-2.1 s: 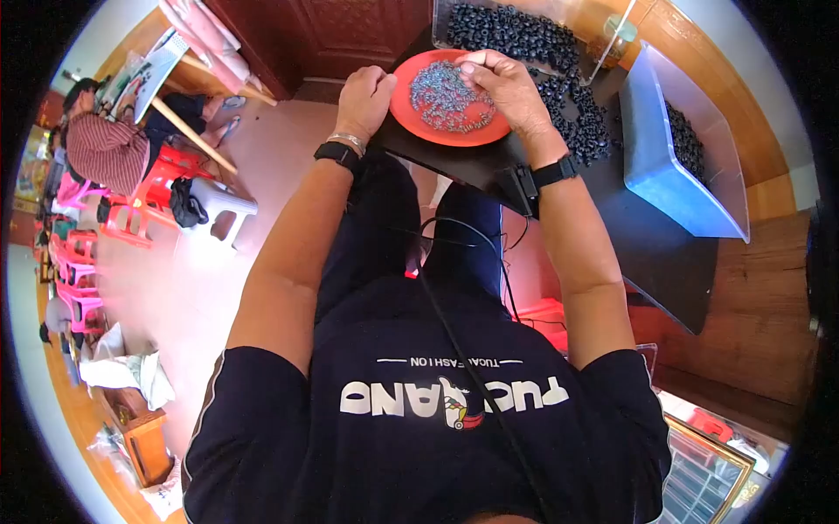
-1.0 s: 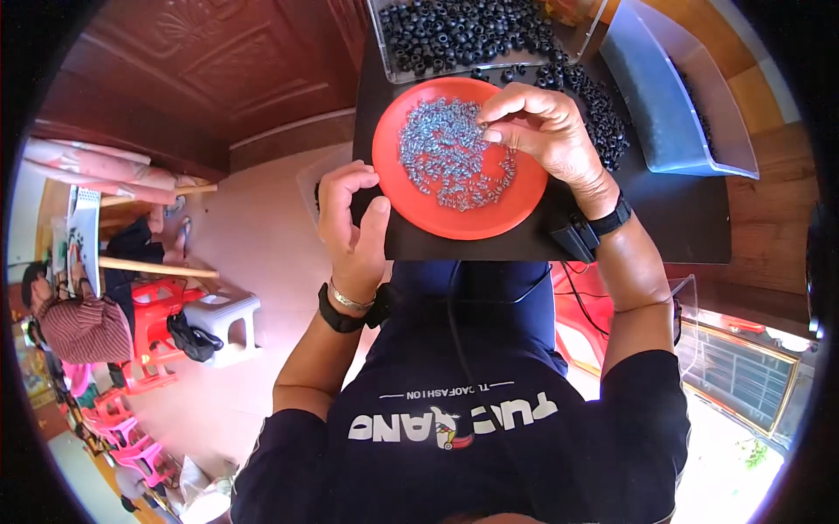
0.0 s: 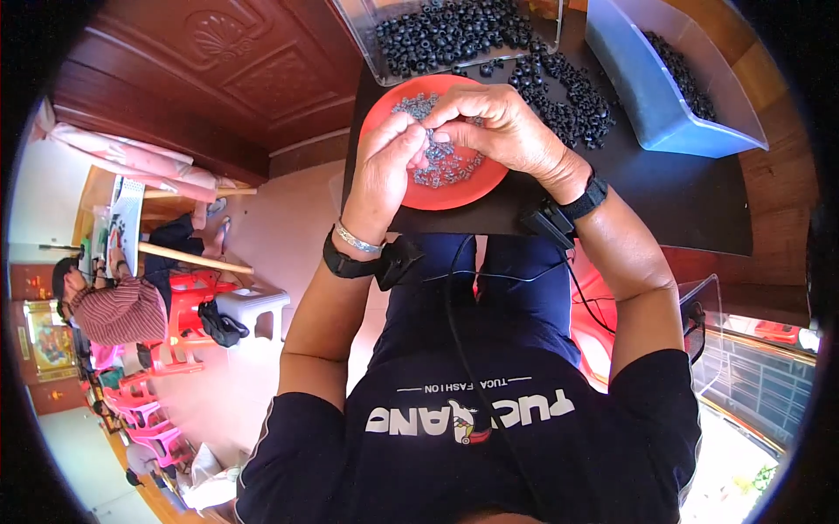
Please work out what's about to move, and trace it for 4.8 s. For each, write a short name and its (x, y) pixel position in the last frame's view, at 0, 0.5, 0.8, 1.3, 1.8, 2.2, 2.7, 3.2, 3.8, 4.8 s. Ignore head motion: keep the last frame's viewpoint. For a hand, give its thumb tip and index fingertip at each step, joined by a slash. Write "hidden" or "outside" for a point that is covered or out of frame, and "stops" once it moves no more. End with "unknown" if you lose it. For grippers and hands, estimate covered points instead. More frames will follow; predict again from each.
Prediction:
left hand: (417, 125)/(425, 149) (425, 124)/(420, 138) (425, 124)/(422, 136) (422, 125)/(421, 134) (411, 115)/(425, 130) (415, 118)/(420, 127) (422, 121)/(424, 132) (422, 119)/(426, 134) (420, 118)/(429, 120) (416, 122)/(421, 125)
right hand: (440, 137)/(427, 124) (438, 128)/(436, 119) (438, 127)/(444, 123) (434, 126)/(441, 137) (436, 134)/(427, 117) (437, 130)/(432, 120) (446, 135)/(443, 124) (447, 132)/(445, 122) (446, 120)/(446, 110) (441, 116)/(437, 110)

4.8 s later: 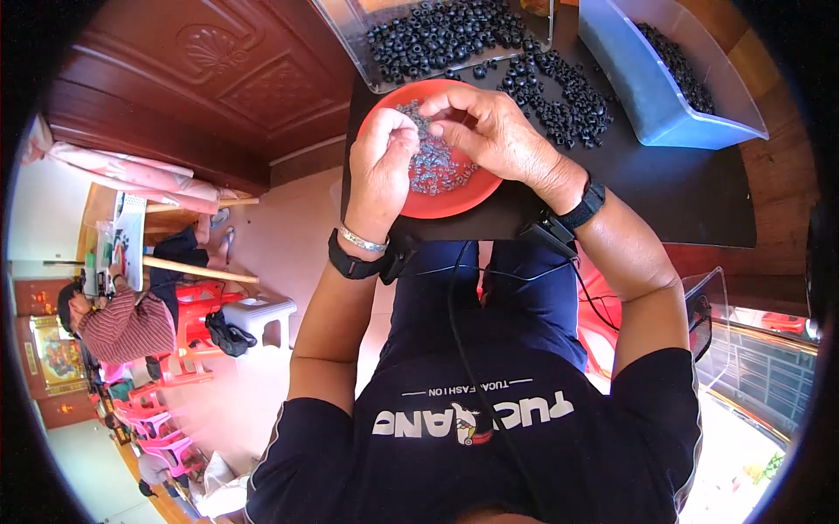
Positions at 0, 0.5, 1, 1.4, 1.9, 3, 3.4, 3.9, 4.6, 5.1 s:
small tangled metal springs: hidden hidden hidden hidden hidden hidden hidden (419, 154) (404, 143) (407, 138)
left hand: (410, 129)/(415, 131) (378, 157)/(374, 151) (369, 169)/(359, 152) (374, 164)/(371, 154) (377, 158)/(375, 152) (383, 153)/(377, 141) (371, 155)/(367, 149) (408, 164)/(403, 155) (396, 144)/(397, 150) (388, 135)/(400, 146)
right hand: (435, 122)/(431, 115) (448, 150)/(440, 143) (438, 160)/(420, 148) (453, 149)/(439, 145) (450, 150)/(441, 138) (432, 125)/(437, 129) (427, 175)/(417, 166) (428, 161)/(428, 156) (430, 154)/(413, 142) (428, 145)/(424, 133)

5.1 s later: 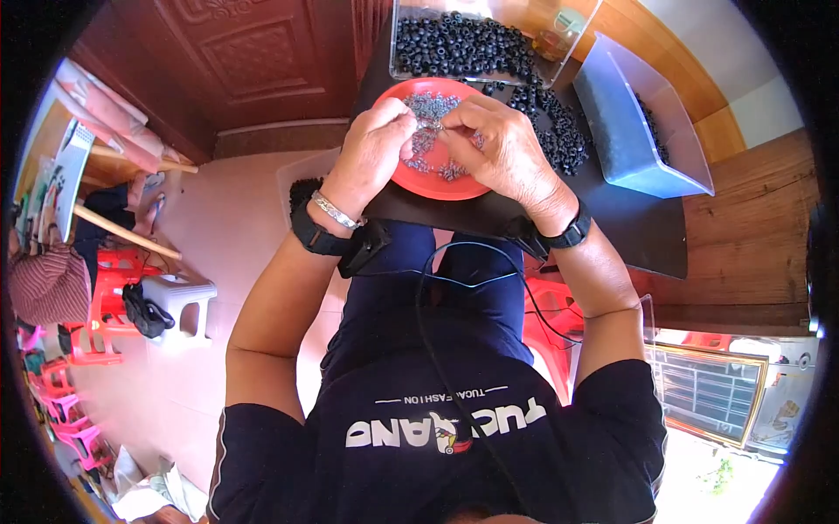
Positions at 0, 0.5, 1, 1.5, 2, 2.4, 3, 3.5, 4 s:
left hand: (413, 116)/(416, 131) (416, 118)/(417, 137) (422, 122)/(421, 134) (415, 124)/(413, 137) (411, 109)/(418, 115) (382, 116)/(388, 125) (380, 123)/(384, 133) stops
right hand: (450, 136)/(450, 124) (449, 132)/(453, 121) (432, 143)/(429, 148) (435, 142)/(440, 133) (467, 116)/(467, 103) (434, 160)/(432, 152) (422, 153)/(418, 149) (413, 137)/(401, 129) (419, 144)/(403, 131)

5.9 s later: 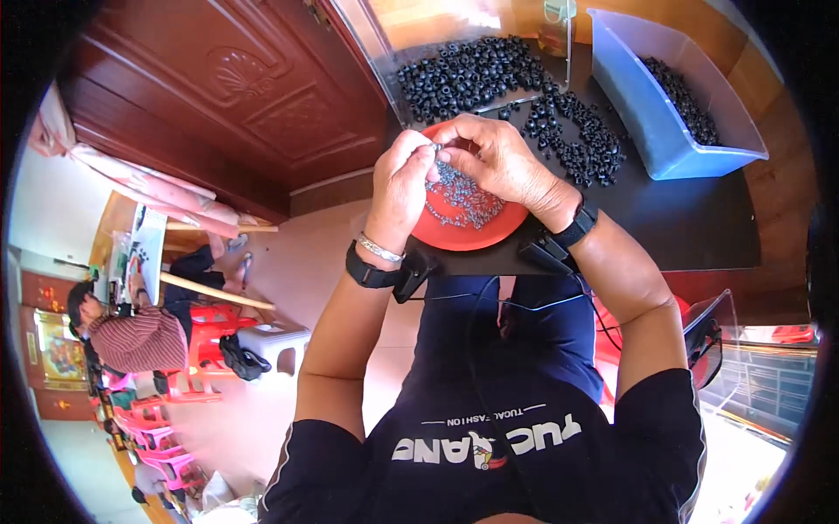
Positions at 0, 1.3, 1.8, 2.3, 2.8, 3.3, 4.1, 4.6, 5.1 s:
left hand: (431, 146)/(438, 157) (429, 150)/(434, 165) (428, 150)/(428, 154) (425, 155)/(422, 160) (424, 154)/(428, 166) (419, 157)/(430, 168) (415, 150)/(420, 166) (431, 157)/(434, 165) (429, 155)/(428, 163)
right hand: (445, 154)/(441, 144) (444, 163)/(442, 149) (434, 161)/(436, 162) (440, 162)/(440, 157) (443, 163)/(439, 152) (440, 170)/(434, 158) (441, 165)/(431, 156) (442, 164)/(432, 154) (436, 156)/(431, 169)

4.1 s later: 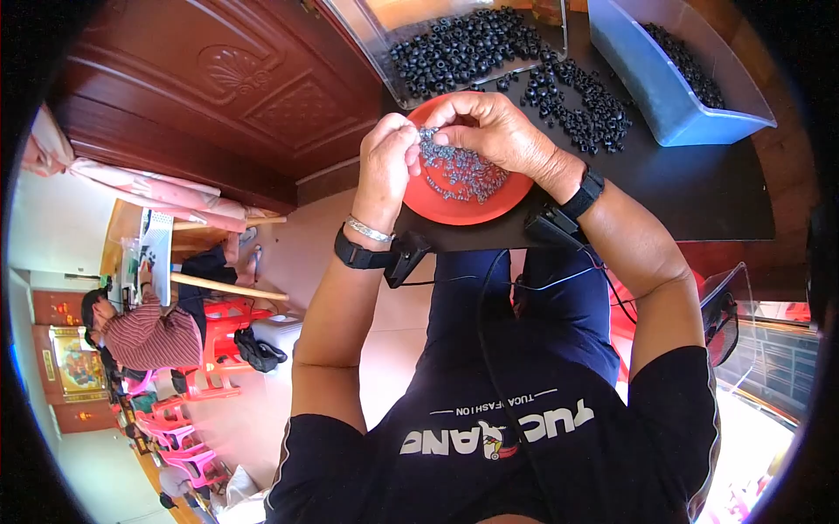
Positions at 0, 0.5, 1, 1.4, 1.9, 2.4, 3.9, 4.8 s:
left hand: (410, 125)/(417, 141) (427, 132)/(431, 140) (424, 130)/(424, 138) (423, 128)/(417, 134) (420, 130)/(428, 142) (420, 132)/(426, 138) (429, 137)/(425, 139) (411, 133)/(422, 144)

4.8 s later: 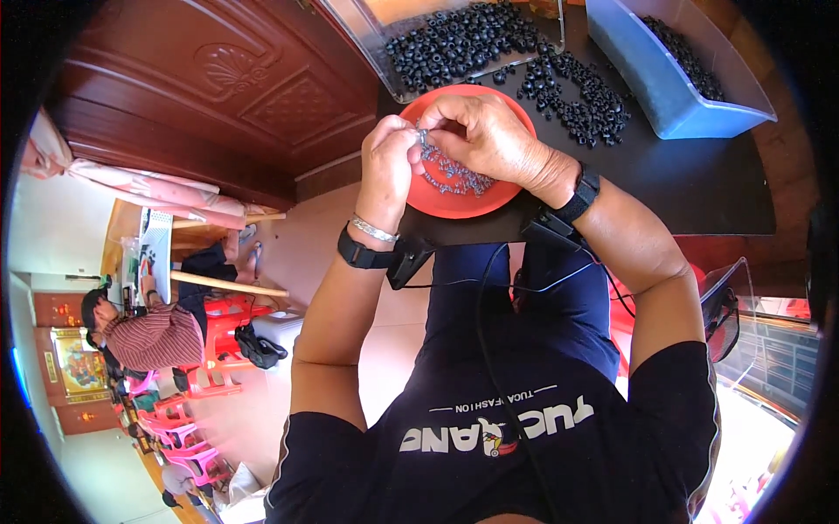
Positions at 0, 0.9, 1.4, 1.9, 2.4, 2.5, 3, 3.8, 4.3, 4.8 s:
left hand: (408, 129)/(420, 140) (416, 137)/(416, 146) (422, 149)/(421, 153) (434, 143)/(438, 148) (420, 132)/(429, 148) (418, 130)/(428, 145) (416, 128)/(428, 137) (412, 129)/(419, 132) (417, 132)/(426, 140) (416, 132)/(426, 143)
right hand: (436, 136)/(429, 127) (478, 161)/(473, 151) (476, 160)/(468, 152) (447, 142)/(442, 133) (440, 138)/(438, 128) (441, 139)/(440, 129) (442, 142)/(437, 128) (434, 137)/(431, 122) (437, 143)/(435, 125) (437, 147)/(432, 132)

